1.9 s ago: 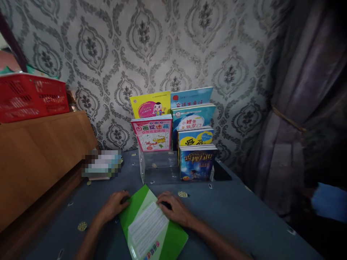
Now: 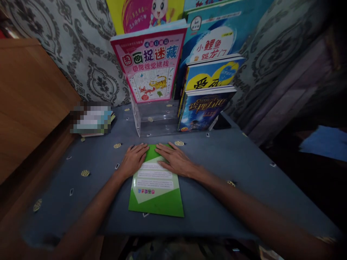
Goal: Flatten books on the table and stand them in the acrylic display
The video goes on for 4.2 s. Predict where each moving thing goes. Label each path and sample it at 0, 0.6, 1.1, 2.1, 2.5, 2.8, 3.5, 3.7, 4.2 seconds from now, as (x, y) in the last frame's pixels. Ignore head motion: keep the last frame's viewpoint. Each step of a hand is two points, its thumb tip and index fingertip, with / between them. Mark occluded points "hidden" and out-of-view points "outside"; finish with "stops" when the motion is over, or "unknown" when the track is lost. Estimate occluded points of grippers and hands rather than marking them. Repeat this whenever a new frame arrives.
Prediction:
green picture puzzle book: (156, 177) (155, 177) (156, 176) (156, 169) (156, 167) stops
left hand: (145, 154)/(149, 148) (145, 154)/(150, 148) (145, 153)/(150, 147) (164, 145)/(169, 140) (163, 145)/(169, 140) (163, 146)/(169, 141) (163, 148)/(171, 144) stops
right hand: (158, 162)/(152, 151) (169, 160)/(163, 151) (170, 157)/(165, 155) (174, 144)/(165, 140) (177, 146)/(165, 144) (179, 150)/(167, 148) (178, 154)/(167, 152) (178, 155)/(167, 154) (181, 163)/(168, 161)

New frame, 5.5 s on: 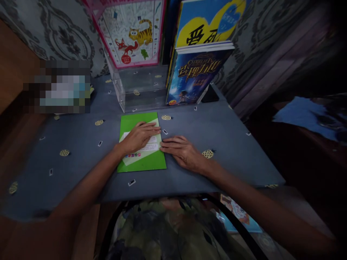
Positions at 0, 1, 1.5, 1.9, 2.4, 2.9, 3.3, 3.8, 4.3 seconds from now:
left hand: (152, 135)/(162, 133) (149, 129)/(162, 127) (150, 131)/(161, 128) (150, 146)/(164, 146) (150, 145)/(163, 146) (152, 166)/(164, 155) (136, 177)/(149, 161) (119, 180)/(129, 163) (118, 178)/(129, 164)
right hand: (169, 151)/(157, 151) (164, 160)/(161, 158) (165, 160)/(161, 157) (164, 160)/(161, 157) (166, 167)/(159, 165) (167, 167)/(161, 167) (167, 168)/(160, 167) (161, 169)/(154, 169) (146, 174)/(136, 157)

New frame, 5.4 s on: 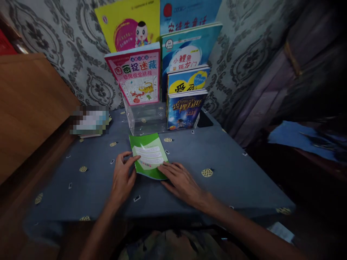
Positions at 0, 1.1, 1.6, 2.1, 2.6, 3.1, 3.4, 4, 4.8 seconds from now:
green picture puzzle book: (149, 155) (153, 152) (155, 159) (156, 159) stops
left hand: (133, 166)/(139, 156) (136, 133)/(133, 138) (134, 143)/(135, 141) (137, 145)/(141, 141) (137, 145)/(140, 140) (137, 145)/(140, 141) (138, 145)/(140, 141) (159, 140)/(162, 137) (160, 140)/(168, 137)
right hand: (163, 180)/(156, 169) (162, 152)/(161, 147) (168, 152)/(166, 146) (143, 148)/(139, 142) (140, 146)/(137, 140) (154, 146)/(150, 139) (160, 142)/(156, 137) (166, 131)/(161, 129) (171, 144)/(162, 141)

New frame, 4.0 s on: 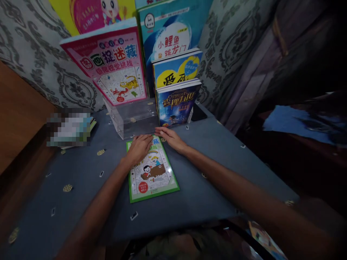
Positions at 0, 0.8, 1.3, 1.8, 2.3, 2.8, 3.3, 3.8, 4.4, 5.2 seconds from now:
left hand: (151, 142)/(155, 138) (153, 142)/(160, 138) (153, 142)/(160, 137) (153, 142)/(160, 138) (152, 146)/(163, 144) (152, 151)/(162, 145) (152, 151)/(162, 145) (152, 151)/(162, 145) (154, 161)/(167, 159) (154, 163)/(167, 160)
right hand: (158, 131)/(152, 129) (165, 146)/(155, 144) (165, 147)/(155, 145) (168, 150)/(156, 148) (172, 153)/(157, 151) (172, 154)/(157, 151) (174, 158)/(160, 156) (179, 166)/(162, 163) (180, 169)/(163, 166) (187, 186)/(170, 184)

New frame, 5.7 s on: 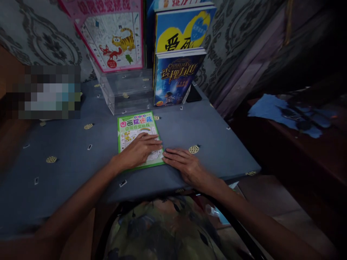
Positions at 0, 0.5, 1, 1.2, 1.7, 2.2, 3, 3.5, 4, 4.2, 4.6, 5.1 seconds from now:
green picture puzzle book: (139, 139) (139, 139) (139, 140) (138, 139) (138, 140) (139, 140) (122, 143) (125, 137) (126, 137) (126, 136) (125, 142) (125, 146)
left hand: (152, 150)/(163, 149) (149, 165)/(163, 162) (144, 182)/(154, 168) (124, 188)/(137, 171) (118, 187)/(130, 174) (117, 156)/(122, 147) (134, 136)/(134, 130) (145, 136)/(142, 136) (144, 134)/(144, 134) (145, 135)/(144, 135) (137, 134)/(137, 130) (118, 139)/(115, 133)
right hand: (179, 166)/(160, 161) (178, 167)/(160, 163) (173, 173)/(157, 167) (173, 172)/(158, 167) (145, 181)/(131, 178) (166, 151)/(155, 146) (146, 130)/(138, 128) (160, 113)/(153, 111) (160, 114)/(153, 111) (161, 113)/(153, 111) (153, 124)/(145, 122) (147, 127)/(140, 126)

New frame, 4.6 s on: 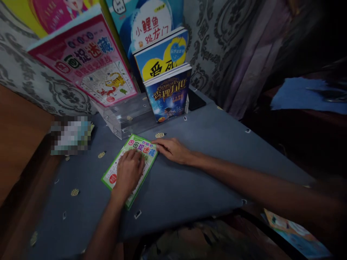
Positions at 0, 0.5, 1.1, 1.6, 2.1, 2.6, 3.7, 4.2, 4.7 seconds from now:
green picture puzzle book: (132, 169) (133, 173) (130, 164) (127, 164) (127, 164) (126, 164) stops
left hand: (142, 158)/(142, 153) (126, 166)/(123, 160) (121, 162)/(118, 159) (145, 194)/(144, 177) (139, 190)/(141, 179) (139, 190)/(142, 180) (139, 190)/(141, 181) (184, 192)/(173, 166) (156, 176)/(151, 159)
right hand: (156, 146)/(148, 145) (151, 149)/(145, 149) (141, 146)/(136, 146) (146, 151)/(140, 151) (149, 168)/(140, 169) (147, 172)/(141, 174) (145, 188)/(138, 176) unknown

